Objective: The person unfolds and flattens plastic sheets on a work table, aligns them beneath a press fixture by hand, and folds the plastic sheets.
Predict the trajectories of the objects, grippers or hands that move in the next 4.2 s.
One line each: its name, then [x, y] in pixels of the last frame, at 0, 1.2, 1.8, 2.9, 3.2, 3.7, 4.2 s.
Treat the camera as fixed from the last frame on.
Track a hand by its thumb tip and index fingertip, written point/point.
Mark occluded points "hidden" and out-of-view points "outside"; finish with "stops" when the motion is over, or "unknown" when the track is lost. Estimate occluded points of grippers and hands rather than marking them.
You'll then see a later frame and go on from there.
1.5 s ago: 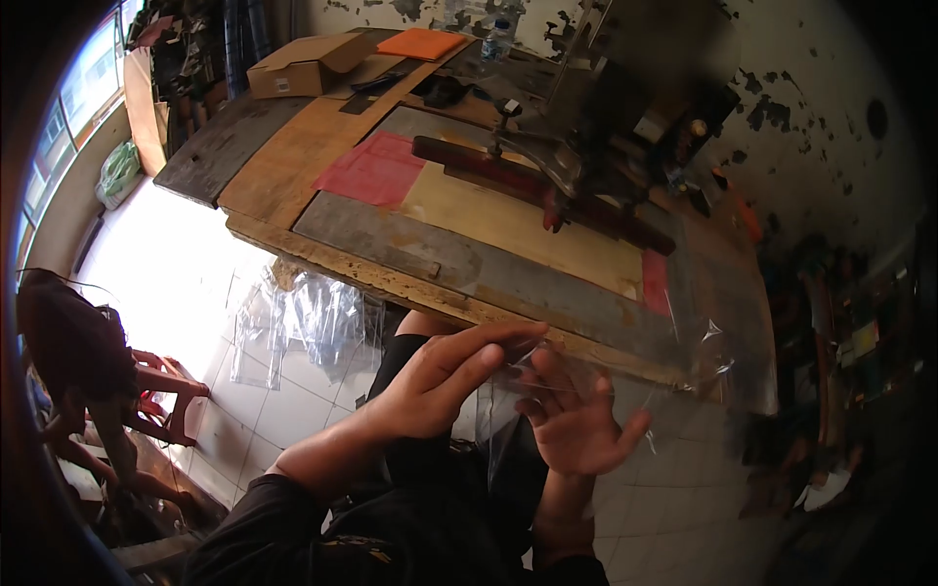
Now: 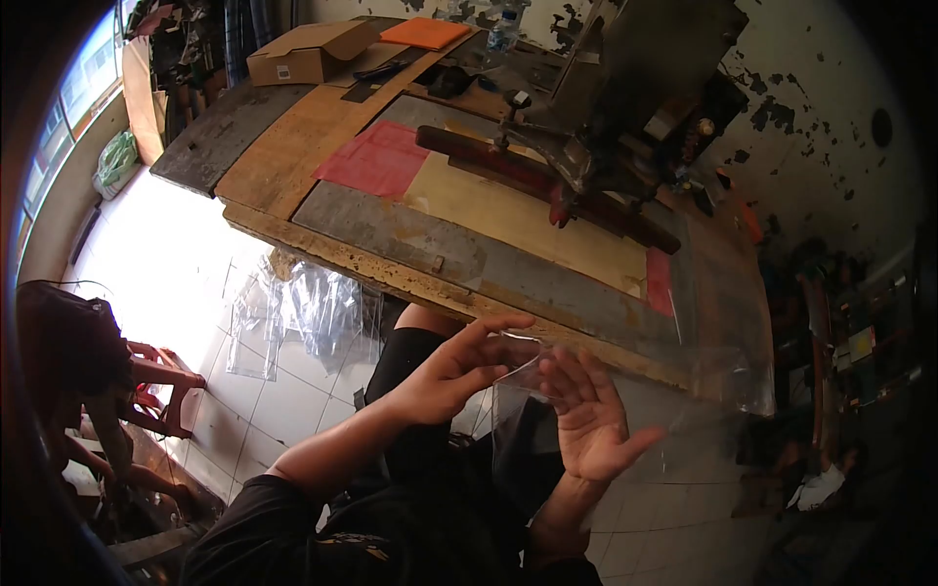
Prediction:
clear plastic sheet: [608, 403] [608, 395] [611, 396] [580, 388] [580, 386] [530, 370] [502, 347]
left hand: [506, 376]/[528, 319] [518, 365]/[533, 343] [527, 399]/[524, 377] [473, 376]/[461, 370] [473, 384]/[464, 377] [400, 298]/[401, 292] [367, 264]/[366, 263]
right hand: [664, 436]/[575, 356] [668, 423]/[592, 370] [655, 421]/[582, 371] [664, 417]/[628, 355] [676, 411]/[655, 342] [554, 427]/[532, 402] [644, 471]/[673, 406]

